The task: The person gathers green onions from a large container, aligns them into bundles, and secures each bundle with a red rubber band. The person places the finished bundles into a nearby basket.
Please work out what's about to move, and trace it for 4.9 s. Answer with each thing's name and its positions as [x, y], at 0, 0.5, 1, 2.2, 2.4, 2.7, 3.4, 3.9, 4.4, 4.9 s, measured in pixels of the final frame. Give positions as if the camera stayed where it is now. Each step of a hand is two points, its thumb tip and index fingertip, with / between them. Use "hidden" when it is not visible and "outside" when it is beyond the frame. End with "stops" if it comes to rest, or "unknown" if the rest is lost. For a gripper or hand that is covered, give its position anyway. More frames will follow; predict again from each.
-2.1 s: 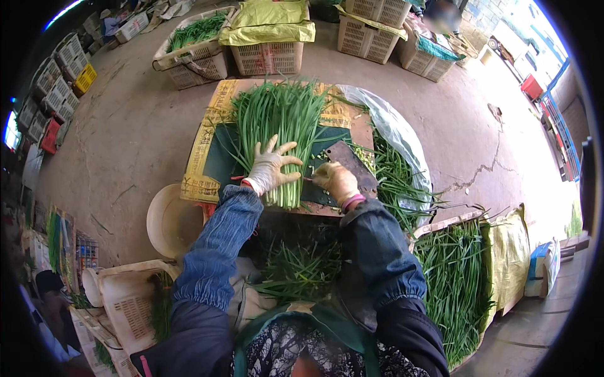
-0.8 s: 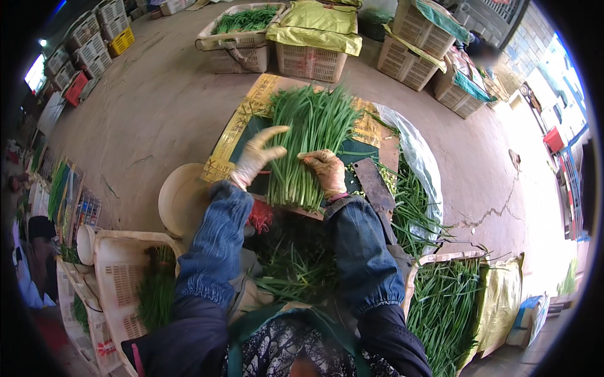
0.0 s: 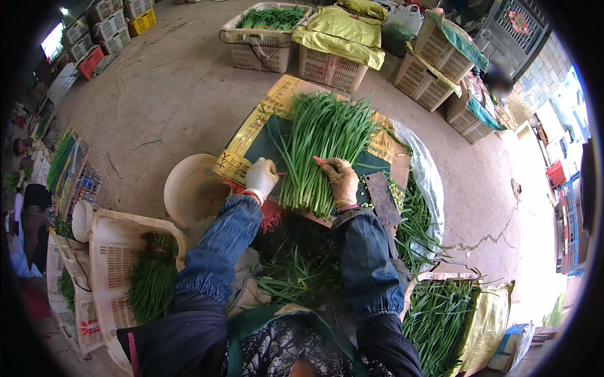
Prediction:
bundle of trimmed green onions: [321, 149] [321, 149] [336, 169] [334, 167] [334, 166] [334, 168] [334, 168] [333, 165] stops
red plastic tie strip: [318, 161] [317, 162] [302, 186] [298, 184] [297, 184] [297, 183] [308, 176] [313, 173] [302, 202] [301, 197]
left hand: [276, 172]/[273, 170] [289, 166]/[288, 163] [305, 193]/[306, 182] [291, 187]/[287, 170] [290, 186]/[288, 172] [291, 186]/[292, 176] [305, 174]/[304, 173] [301, 200]/[297, 153] [302, 195]/[283, 161] [307, 173]/[284, 168]
right hand: [324, 164]/[324, 165] [325, 165]/[324, 162] [302, 188]/[303, 183] [299, 185]/[305, 186] [298, 185]/[304, 186] [296, 187]/[302, 187] [302, 185]/[302, 180] [328, 174]/[325, 171] [305, 221]/[303, 224] [327, 210]/[322, 205]

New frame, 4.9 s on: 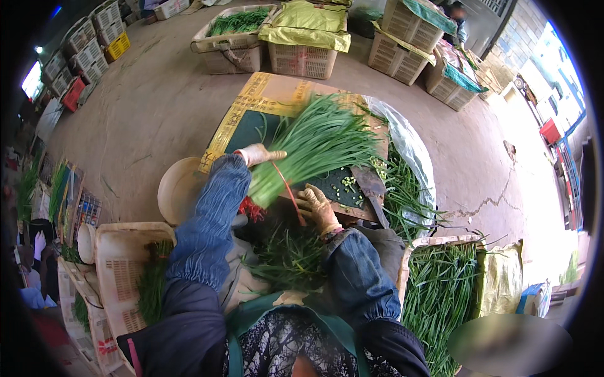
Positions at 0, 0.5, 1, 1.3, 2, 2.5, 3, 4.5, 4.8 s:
bundle of trimmed green onions: [307, 149] [307, 159] [334, 92] [344, 101] [304, 137] [286, 143] [287, 141] [308, 137] [309, 139]
red plastic tie strip: [284, 182] [315, 253] [334, 172] [340, 188] [306, 176] [289, 172] [279, 173] [282, 141] [278, 167]
left hand: [285, 157]/[265, 157] [306, 200]/[293, 171] [313, 164]/[302, 100] [331, 144]/[331, 110] [238, 89]/[247, 91] [275, 164]/[277, 162] [295, 178]/[272, 157] [281, 179]/[265, 151] [282, 168]/[266, 156]
right hand: [308, 189]/[305, 186] [311, 198]/[318, 175] [332, 162]/[328, 148] [337, 140]/[340, 118] [331, 112]/[347, 90] [317, 174]/[311, 172] [291, 168]/[306, 161] [280, 149]/[276, 149] [283, 166]/[280, 167]

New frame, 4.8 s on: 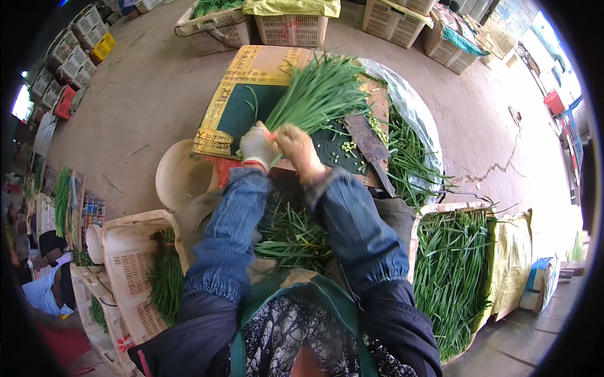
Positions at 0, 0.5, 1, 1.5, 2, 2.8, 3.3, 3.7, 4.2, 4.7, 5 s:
bundle of trimmed green onions: [304, 106] [289, 103] [240, 120] [260, 127] [255, 134] [251, 140] [255, 136] [250, 136] [299, 217] [306, 209] [238, 267]
red plastic tie strip: [272, 138] [281, 132] [265, 115] [261, 130] [274, 133] [264, 132] [251, 138] [210, 160] [294, 199] [310, 201] [275, 232]
metal cleaver: [367, 143] [368, 139] [333, 139] [382, 135] [350, 148] [336, 135] [333, 136] [359, 138] [375, 149] stops
left hand: [278, 139]/[260, 128] [275, 123]/[283, 137] [258, 126]/[274, 114] [317, 138]/[315, 123] [313, 154]/[315, 131] [316, 143]/[317, 135] [314, 148]/[316, 132] [299, 167]/[306, 136] [241, 152]/[293, 85] [315, 253]/[306, 158] [257, 286]/[282, 215]
right hand: [277, 135]/[274, 137] [369, 172]/[382, 157] [332, 161]/[335, 156] [361, 168]/[364, 159] [339, 185]/[349, 173] [331, 168]/[336, 167] [326, 167]/[330, 166] [350, 163]/[353, 161] [307, 233]/[308, 121] [309, 221]/[346, 152] [265, 293]/[290, 206]

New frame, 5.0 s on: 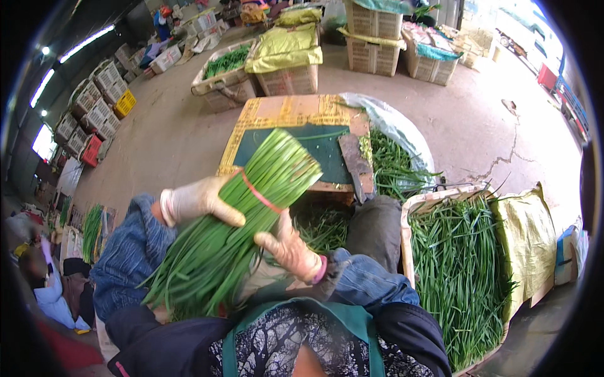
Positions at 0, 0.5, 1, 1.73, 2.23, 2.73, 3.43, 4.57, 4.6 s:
bundle of trimmed green onions: [236, 221] [273, 270] [274, 269] [275, 270] [275, 269] [272, 272] [225, 224] [227, 183] [227, 183]
red plastic tie strip: [260, 195] [287, 255] [287, 257] [286, 258] [286, 258] [283, 260] [225, 179] hidden hidden
left hand: [244, 224]/[264, 185] [278, 275]/[289, 251] [278, 276]/[289, 250] [276, 274]/[287, 254] [274, 274]/[286, 256] [264, 270]/[282, 257] [210, 199]/[231, 191] [169, 174]/[179, 166] [169, 176]/[179, 168]
right hand: [253, 240]/[275, 189] [325, 234]/[322, 225] [365, 198]/[369, 198] [331, 210]/[332, 203] [333, 219]/[318, 217] [342, 211]/[332, 209] [330, 220]/[324, 214] [322, 239]/[318, 242] [323, 238]/[318, 241]

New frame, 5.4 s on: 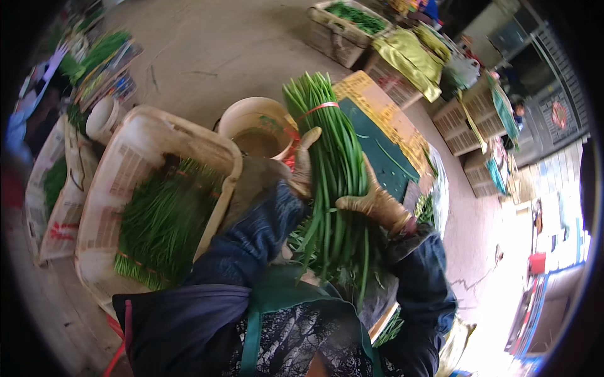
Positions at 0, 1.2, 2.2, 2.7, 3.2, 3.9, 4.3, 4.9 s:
bundle of trimmed green onions: [332, 174] [296, 117] [54, 160] [131, 198] [147, 200] [153, 188] stops
red plastic tie strip: [321, 107] [241, 88] [69, 114] [150, 162] [160, 172] hidden hidden hidden
left hand: [316, 130]/[337, 130] [293, 144]/[318, 146] [71, 167]/[42, 145] [141, 192]/[133, 174] [154, 203]/[145, 187] [298, 146]/[303, 143] [306, 167]/[301, 164] [311, 176]/[312, 180]
right hand: [338, 204]/[363, 152] [324, 105]/[319, 64] [320, 181]/[317, 159] [344, 208]/[342, 196] [321, 232]/[318, 221] [302, 261]/[301, 251] [305, 249]/[303, 240] [320, 239]/[322, 226]

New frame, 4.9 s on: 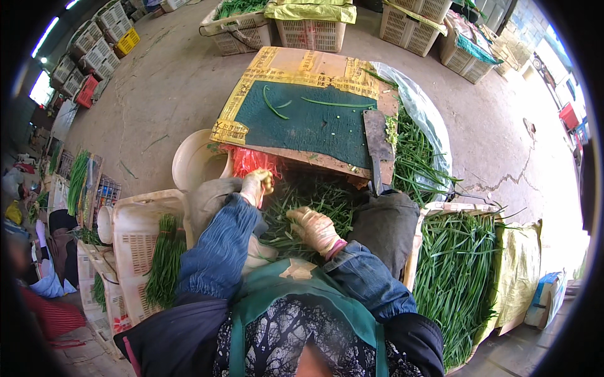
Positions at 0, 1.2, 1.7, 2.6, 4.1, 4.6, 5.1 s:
metal cleaver: [377, 138] [267, 121] [400, 131] [382, 129] [350, 146] stops
red plastic tie strip: [261, 184] [237, 86] [286, 88] [332, 138] [301, 123] stops
loose bunch of untrimmed green onions: hidden hidden hidden hidden [480, 239] [464, 261] [451, 237]
left hand: [266, 170]/[269, 173] [222, 97]/[228, 93] [276, 95]/[280, 89] [296, 119]/[297, 121] [456, 222]/[464, 208] [448, 284]/[460, 263] [447, 242]/[452, 226]
right hand: [292, 228]/[290, 213] [277, 154]/[269, 139] [379, 156]/[387, 146] [356, 165]/[366, 147] [477, 257]/[481, 254] [459, 279]/[484, 262] [472, 279]/[520, 240]

